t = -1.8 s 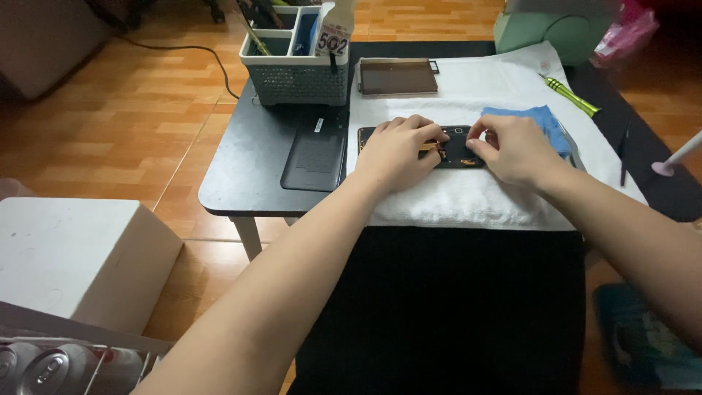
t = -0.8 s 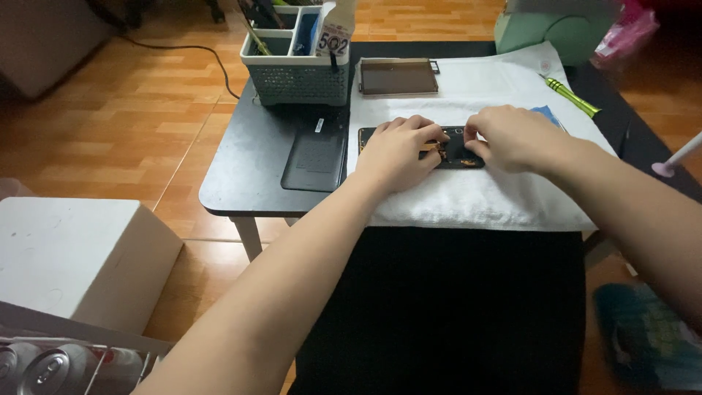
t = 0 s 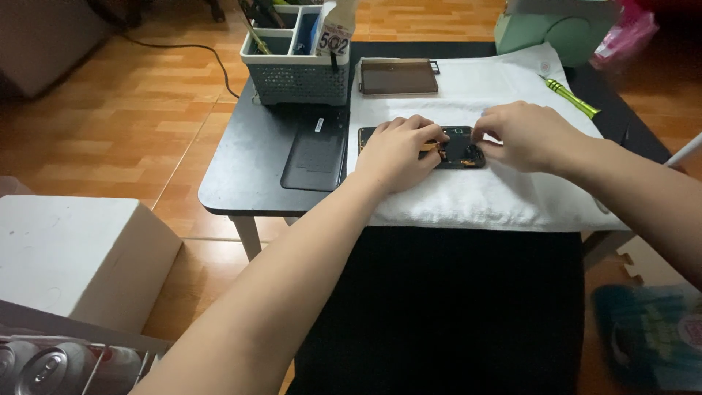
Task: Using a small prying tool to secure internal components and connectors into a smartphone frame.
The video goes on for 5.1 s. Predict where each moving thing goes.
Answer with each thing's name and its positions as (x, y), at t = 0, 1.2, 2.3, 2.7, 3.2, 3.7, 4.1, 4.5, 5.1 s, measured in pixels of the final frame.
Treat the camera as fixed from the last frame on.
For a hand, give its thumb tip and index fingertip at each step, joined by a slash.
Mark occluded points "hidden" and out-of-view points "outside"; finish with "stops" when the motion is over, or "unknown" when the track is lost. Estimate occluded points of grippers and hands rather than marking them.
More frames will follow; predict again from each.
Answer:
small thin metal screwdriver tool: (476, 147) hidden (448, 75) (448, 82) (448, 92) (446, 75) (462, 56) (470, 122) (464, 143)
left hand: (435, 155)/(441, 145) (440, 143)/(443, 143) (440, 141)/(445, 143) (440, 141)/(446, 143) (442, 143)/(444, 143) (441, 142)/(446, 143) (440, 142)/(446, 142) (435, 146)/(445, 143) (437, 154)/(442, 146)
right hand: (484, 145)/(482, 142) (464, 109)/(468, 111) (448, 76)/(436, 85) (441, 96)/(442, 97) (443, 104)/(443, 103) (442, 82)/(441, 87) (464, 63)/(451, 70) (463, 114)/(460, 123) (451, 126)/(465, 143)

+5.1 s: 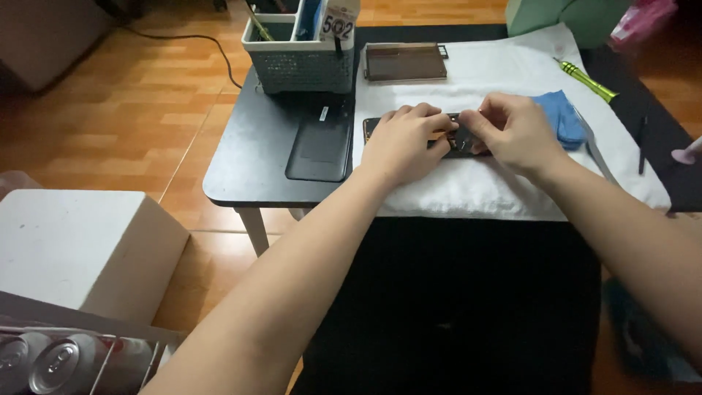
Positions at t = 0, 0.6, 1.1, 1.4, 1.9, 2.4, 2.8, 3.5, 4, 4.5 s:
right hand: (459, 114)/(474, 132) (455, 121)/(478, 135) (466, 124)/(480, 142) (453, 127)/(476, 142) (467, 134)/(471, 137) (464, 136)/(451, 128) (460, 130)/(462, 142) (465, 129)/(456, 135) (463, 133)/(453, 128) (474, 140)/(454, 134)

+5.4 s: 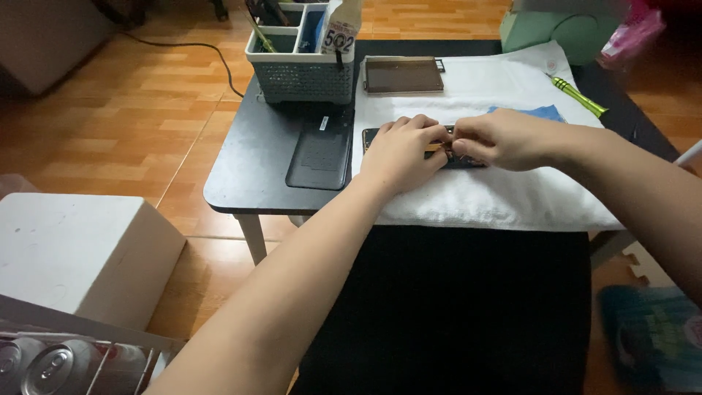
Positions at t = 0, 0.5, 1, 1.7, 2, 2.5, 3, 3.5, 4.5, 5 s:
small thin metal screwdriver tool: hidden hidden hidden hidden hidden hidden hidden (496, 101) (520, 114) (510, 110)
left hand: (445, 154)/(444, 145) (445, 154)/(446, 145) (445, 154)/(445, 145) (447, 142)/(445, 143) (444, 142)/(450, 140) (443, 139)/(450, 142) (442, 137)/(449, 141) (440, 133)/(444, 121) (458, 121)/(445, 121) (392, 122)/(374, 101)
right hand: (463, 147)/(454, 150) (473, 151)/(452, 148) (462, 161)/(463, 158) (470, 109)/(472, 123) (456, 78)/(462, 92) (439, 75)/(445, 82) (473, 82)/(465, 69) (487, 92)/(479, 112) (506, 101)/(507, 119) (501, 94)/(504, 116)

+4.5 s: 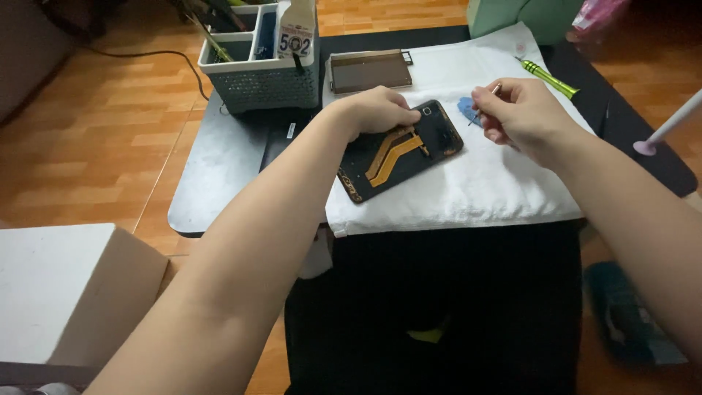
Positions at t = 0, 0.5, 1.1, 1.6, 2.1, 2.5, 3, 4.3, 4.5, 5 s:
opened black smartphone frame with orange flex cables: (397, 150) (400, 133) (396, 155) stops
small thin metal screwdriver tool: (486, 103) (475, 101) (473, 109) (461, 113) (456, 112) (452, 115) (453, 119) stops
left hand: (424, 117)/(412, 116) (357, 123)/(338, 102) (367, 139)/(356, 139) (431, 182)/(405, 110) (434, 174)/(405, 130) stops
right hand: (471, 91)/(474, 110) (465, 85)/(471, 107) (461, 96)/(465, 115) (445, 103)/(454, 116) (437, 99)/(453, 118) (440, 104)/(463, 122) (447, 110)/(455, 121) (447, 117)/(437, 99) (441, 108)/(440, 102) (445, 111)/(441, 109)

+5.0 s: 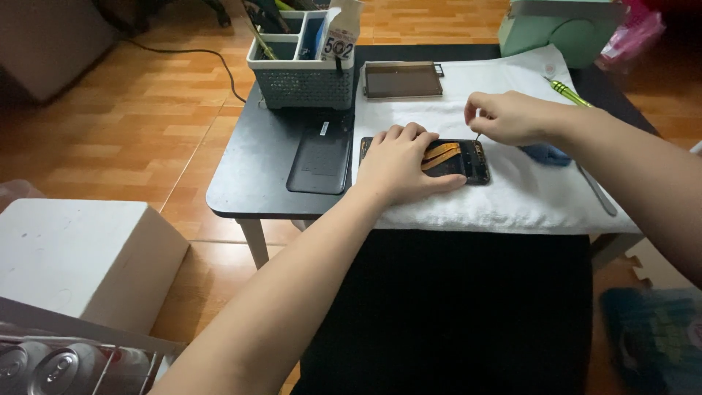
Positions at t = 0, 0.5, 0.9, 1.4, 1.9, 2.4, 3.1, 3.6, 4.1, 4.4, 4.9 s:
right hand: (476, 123)/(471, 121) (477, 124)/(474, 132) (482, 132)/(474, 138) (478, 142)/(476, 143) (473, 139)/(482, 145) (466, 107)/(468, 110) (445, 80)/(444, 87) (468, 125)/(484, 128) (472, 121)/(472, 134) (464, 124)/(471, 140) (470, 131)/(479, 144)

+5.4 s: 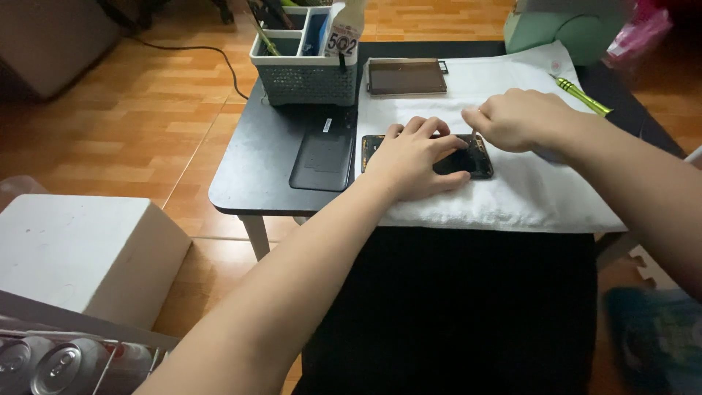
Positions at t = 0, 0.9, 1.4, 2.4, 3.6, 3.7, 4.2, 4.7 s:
right hand: (467, 115)/(490, 139) (475, 128)/(472, 121) (476, 131)/(471, 118) (472, 136)/(468, 118) (462, 131)/(466, 121) (466, 134)/(465, 121) (473, 142)/(472, 142) (477, 144)/(473, 145)

